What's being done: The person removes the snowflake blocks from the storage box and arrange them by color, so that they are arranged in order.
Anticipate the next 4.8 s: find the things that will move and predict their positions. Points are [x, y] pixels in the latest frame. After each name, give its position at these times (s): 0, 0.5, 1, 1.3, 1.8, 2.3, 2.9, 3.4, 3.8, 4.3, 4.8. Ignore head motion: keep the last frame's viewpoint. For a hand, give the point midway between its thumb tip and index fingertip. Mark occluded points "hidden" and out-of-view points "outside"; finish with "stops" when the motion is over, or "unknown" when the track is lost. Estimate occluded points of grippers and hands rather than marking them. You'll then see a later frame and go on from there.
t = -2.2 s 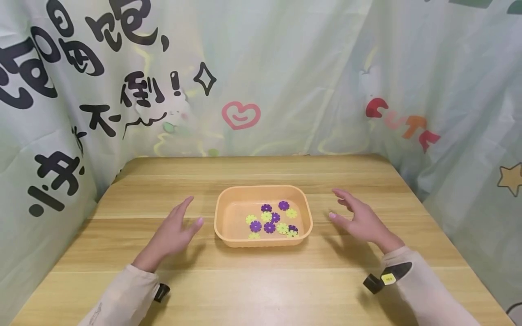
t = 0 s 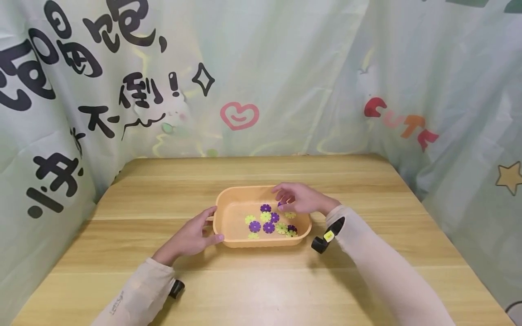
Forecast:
yellow snowflake block: [265, 217] [265, 217] [265, 217] [265, 217] [265, 217] [265, 216] [266, 215] [267, 209] [270, 204] [278, 198] [286, 191]
right hand: [279, 202] [274, 205] [273, 210] [271, 213] [271, 215] [270, 217] [273, 215] [268, 213] [270, 207] [278, 201] [289, 193]

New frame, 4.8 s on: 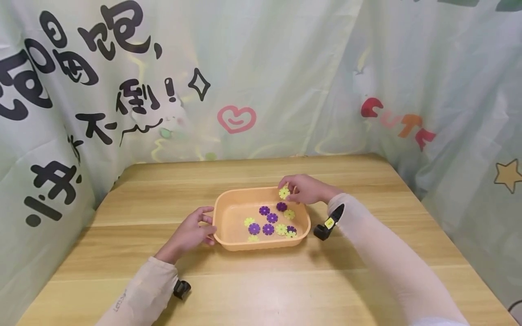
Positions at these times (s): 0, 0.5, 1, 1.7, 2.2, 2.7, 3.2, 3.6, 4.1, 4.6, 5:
yellow snowflake block: [284, 193] [295, 187] [305, 186] [320, 191] [319, 197] [317, 199] stops
right hand: [286, 195] [298, 190] [308, 187] [325, 193] [324, 198] [322, 201] [321, 202] [321, 202] [321, 202] [317, 194] [307, 190]

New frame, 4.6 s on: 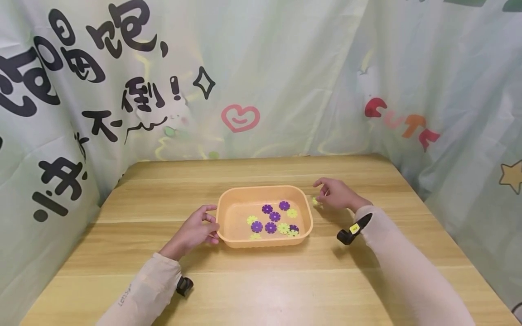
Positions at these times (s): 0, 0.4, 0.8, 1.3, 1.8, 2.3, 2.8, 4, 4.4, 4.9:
right hand: [320, 193] [310, 189] [299, 187] [281, 193] [268, 207] [264, 212] [259, 217] [253, 219] [255, 219] [258, 220]

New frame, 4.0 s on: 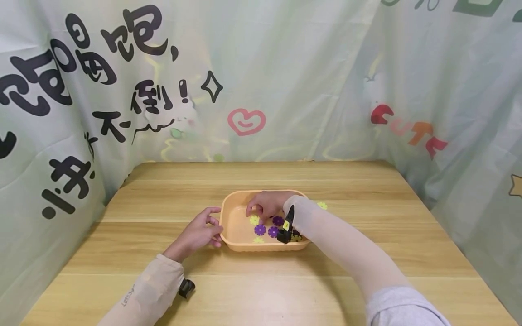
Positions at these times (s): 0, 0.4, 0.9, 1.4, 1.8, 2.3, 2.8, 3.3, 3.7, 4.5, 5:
yellow snowflake block: [254, 220] [254, 220] [257, 220] [261, 218] [265, 211] [270, 204] [280, 198] [292, 192] [304, 190] [323, 194] [329, 198]
right hand: [257, 222] [258, 222] [262, 223] [267, 220] [266, 215] [271, 207] [283, 200] [294, 193] [308, 192] [327, 196] [334, 200]

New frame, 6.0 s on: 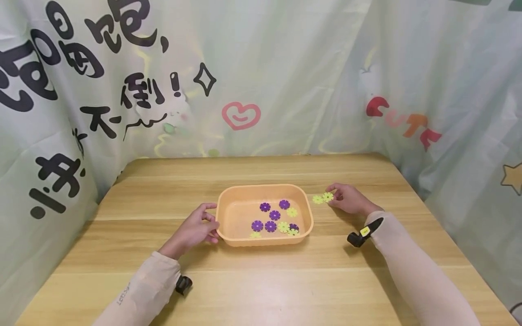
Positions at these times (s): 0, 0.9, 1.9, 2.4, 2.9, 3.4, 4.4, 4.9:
purple snowflake block: [284, 205] [284, 205] [284, 205] [284, 205] [284, 205] [284, 205] [271, 204] [258, 206]
purple snowflake block: [275, 216] [275, 216] [275, 216] [275, 216] [275, 216] [275, 216] [272, 216] [260, 219]
right hand: [333, 198] [333, 201] [328, 195] [315, 191] [303, 194] [288, 201] [271, 209] [264, 209]

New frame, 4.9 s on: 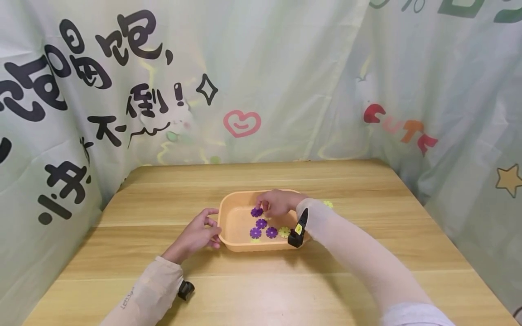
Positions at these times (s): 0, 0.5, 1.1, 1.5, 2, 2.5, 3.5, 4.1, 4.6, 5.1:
yellow snowflake block: hidden [267, 215] [267, 214] [269, 214] [273, 214] [272, 211] [288, 195] [301, 190] [313, 188] [324, 191]
right hand: [265, 213] [271, 213] [270, 219] [273, 219] [279, 217] [273, 212] [291, 197] [304, 192] [317, 191] [328, 193]

